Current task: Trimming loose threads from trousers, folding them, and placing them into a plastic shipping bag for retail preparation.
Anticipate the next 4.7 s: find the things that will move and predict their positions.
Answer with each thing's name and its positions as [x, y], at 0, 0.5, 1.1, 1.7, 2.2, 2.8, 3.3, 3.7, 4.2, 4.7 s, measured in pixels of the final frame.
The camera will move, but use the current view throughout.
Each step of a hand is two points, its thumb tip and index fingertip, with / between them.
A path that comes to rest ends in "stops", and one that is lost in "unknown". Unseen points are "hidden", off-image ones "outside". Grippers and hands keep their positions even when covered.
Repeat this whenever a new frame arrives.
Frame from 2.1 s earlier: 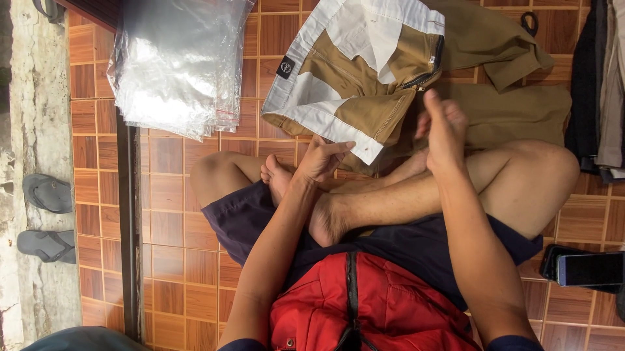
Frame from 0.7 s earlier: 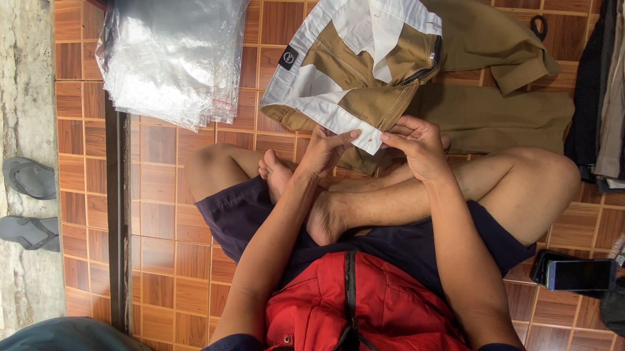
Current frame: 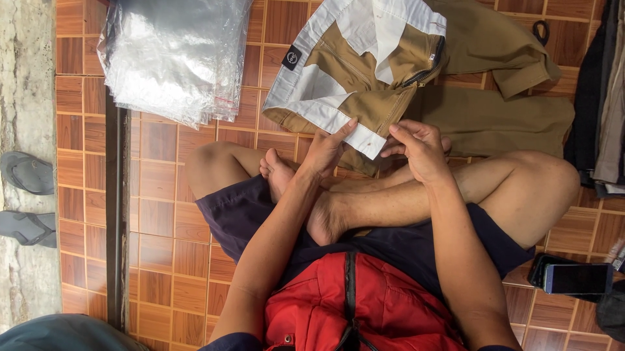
khaki trousers: [397, 88] [398, 89] [387, 81] [393, 75] [382, 93] stops
left hand: [358, 122]/[356, 114] [361, 124]/[355, 112] [363, 137]/[353, 109] [342, 120]/[360, 116] [367, 135]/[341, 66] [343, 124]/[347, 119] [356, 101]/[364, 106] [360, 116]/[363, 99] [355, 101]/[349, 93] [344, 99]/[343, 89]
right hand: [390, 126]/[389, 132] [385, 137]/[387, 132] [403, 114]/[402, 115] [388, 131]/[368, 121] [393, 109]/[396, 123] [393, 112]/[404, 137] [382, 117]/[394, 144] [387, 115]/[394, 141] [380, 125]/[383, 122] [391, 119]/[394, 120]

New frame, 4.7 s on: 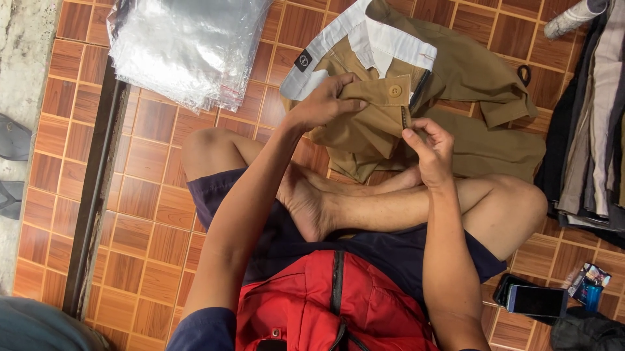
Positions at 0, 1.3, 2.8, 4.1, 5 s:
khaki trousers: [400, 102] [411, 107] [429, 106] [385, 36] [388, 40]
left hand: [364, 106]/[362, 97] [357, 140]/[358, 101] [369, 103]/[371, 98] [359, 52]/[365, 48] [366, 50]/[371, 44]
right hand: [403, 130]/[404, 131] [464, 118]/[448, 113] [501, 106]/[491, 100] [367, 35]/[370, 23] [379, 50]/[378, 49]

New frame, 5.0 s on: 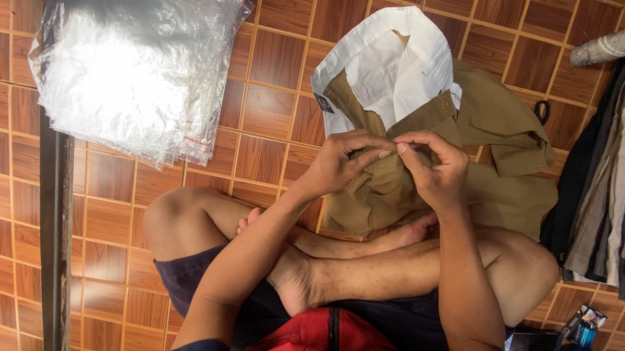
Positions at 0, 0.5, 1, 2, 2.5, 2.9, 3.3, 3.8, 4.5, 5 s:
left hand: [384, 155]/[391, 148] [381, 151]/[389, 143] [380, 148]/[390, 140] [385, 154]/[387, 146] [383, 151]/[385, 144] [384, 159]/[388, 152] [378, 159]/[382, 151] [392, 157]/[393, 142] [382, 161]/[384, 157] [381, 164]/[384, 161]
right hand: [399, 146]/[398, 144] [404, 143]/[400, 140] [408, 142]/[403, 139] [402, 144]/[399, 143] [391, 154]/[399, 138] [416, 147]/[402, 136] [397, 168]/[403, 152] [404, 152]/[403, 152] [397, 159]/[398, 158] [396, 161]/[397, 160]

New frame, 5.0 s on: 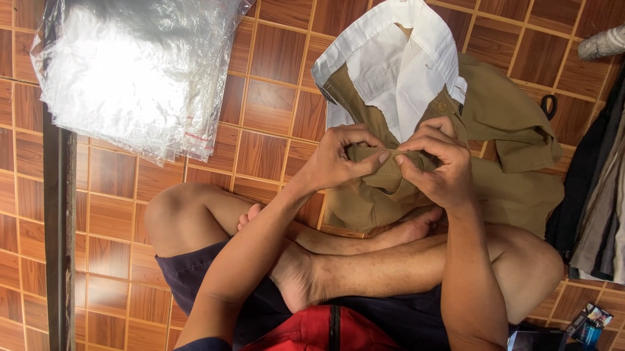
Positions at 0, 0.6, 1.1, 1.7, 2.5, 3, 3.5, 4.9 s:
khaki trousers: [412, 142] [413, 143] [414, 143] [417, 143] [427, 145] stops
left hand: [381, 159]/[385, 155] [384, 162]/[385, 153] [381, 161]/[384, 153] [379, 159]/[386, 152] [390, 151]/[396, 147] [390, 149]/[395, 146] [387, 147]/[394, 144] [360, 144]/[355, 131]
right hand: [397, 156]/[398, 154] [395, 155]/[397, 153] [395, 154]/[395, 150] [395, 152]/[396, 146] [401, 146]/[403, 139] [406, 137]/[404, 144] [414, 141]/[407, 142] [446, 138]/[443, 137]

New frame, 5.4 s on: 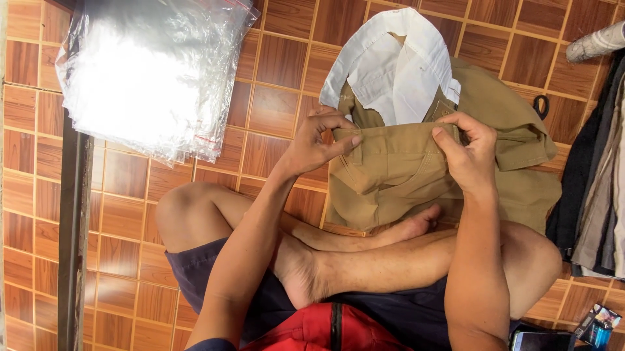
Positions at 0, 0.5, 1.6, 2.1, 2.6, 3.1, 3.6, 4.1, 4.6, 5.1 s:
khaki trousers: [412, 144] [411, 144] [408, 147] [410, 148] [425, 145] [436, 146] [436, 147] [437, 145] [425, 140] [410, 141]
black-handled scissors: [541, 107] [541, 107] [541, 107] [541, 107] [541, 107] [540, 100] [535, 99] [534, 101] [538, 98] [432, 136]
left hand: [359, 142]/[357, 139] [377, 150]/[382, 140] [379, 139]/[383, 137] [373, 129]/[370, 128] [365, 128]/[364, 122] [365, 126]/[366, 126] [360, 127]/[360, 127] [359, 129]/[357, 124] [351, 120]/[353, 121] [346, 122]/[348, 121]
right hand: [438, 133]/[436, 131] [428, 128]/[426, 103] [401, 127]/[395, 129] [377, 146]/[382, 127] [481, 127]/[510, 127] [528, 106]/[538, 105] [518, 118]/[513, 112] [521, 102]/[525, 107] [531, 113]/[539, 118] [438, 145]/[461, 132]

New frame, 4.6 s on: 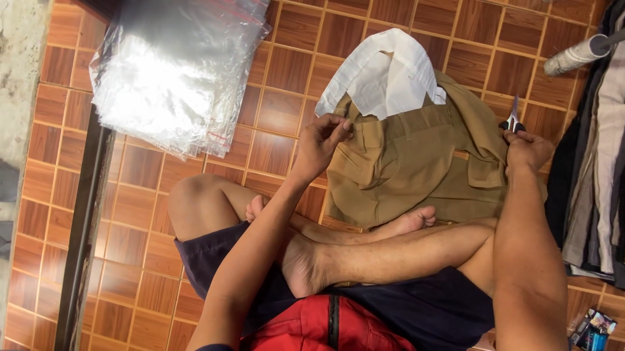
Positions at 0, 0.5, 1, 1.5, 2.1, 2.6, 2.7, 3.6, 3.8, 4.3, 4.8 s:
khaki trousers: [410, 144] [397, 145] [395, 144] [397, 145] [405, 147] [405, 147] [405, 147] [418, 152] [438, 154] [426, 160] [422, 157]
black-handled scissors: [513, 121] [408, 136] [362, 141] [359, 140] [487, 127] [534, 121] [526, 121] [542, 145] [550, 158] stops
left hand: [347, 125]/[348, 127] [342, 126]/[344, 126] [341, 119]/[345, 118] [344, 122]/[346, 123] [243, 108]/[243, 117] [304, 147]/[293, 105] [346, 158]/[342, 113] [353, 139]/[353, 104] [348, 159]/[381, 114] [342, 147]/[357, 120] [360, 136]/[344, 110]
right hand: [510, 135]/[517, 139] [420, 146]/[437, 133] [381, 152]/[397, 133] [376, 152]/[387, 132] [471, 139]/[483, 146] [527, 138]/[529, 136] [520, 138]/[526, 136] [480, 128]/[492, 123] [550, 106]/[567, 114] [518, 130]/[523, 124] [505, 134]/[514, 123]

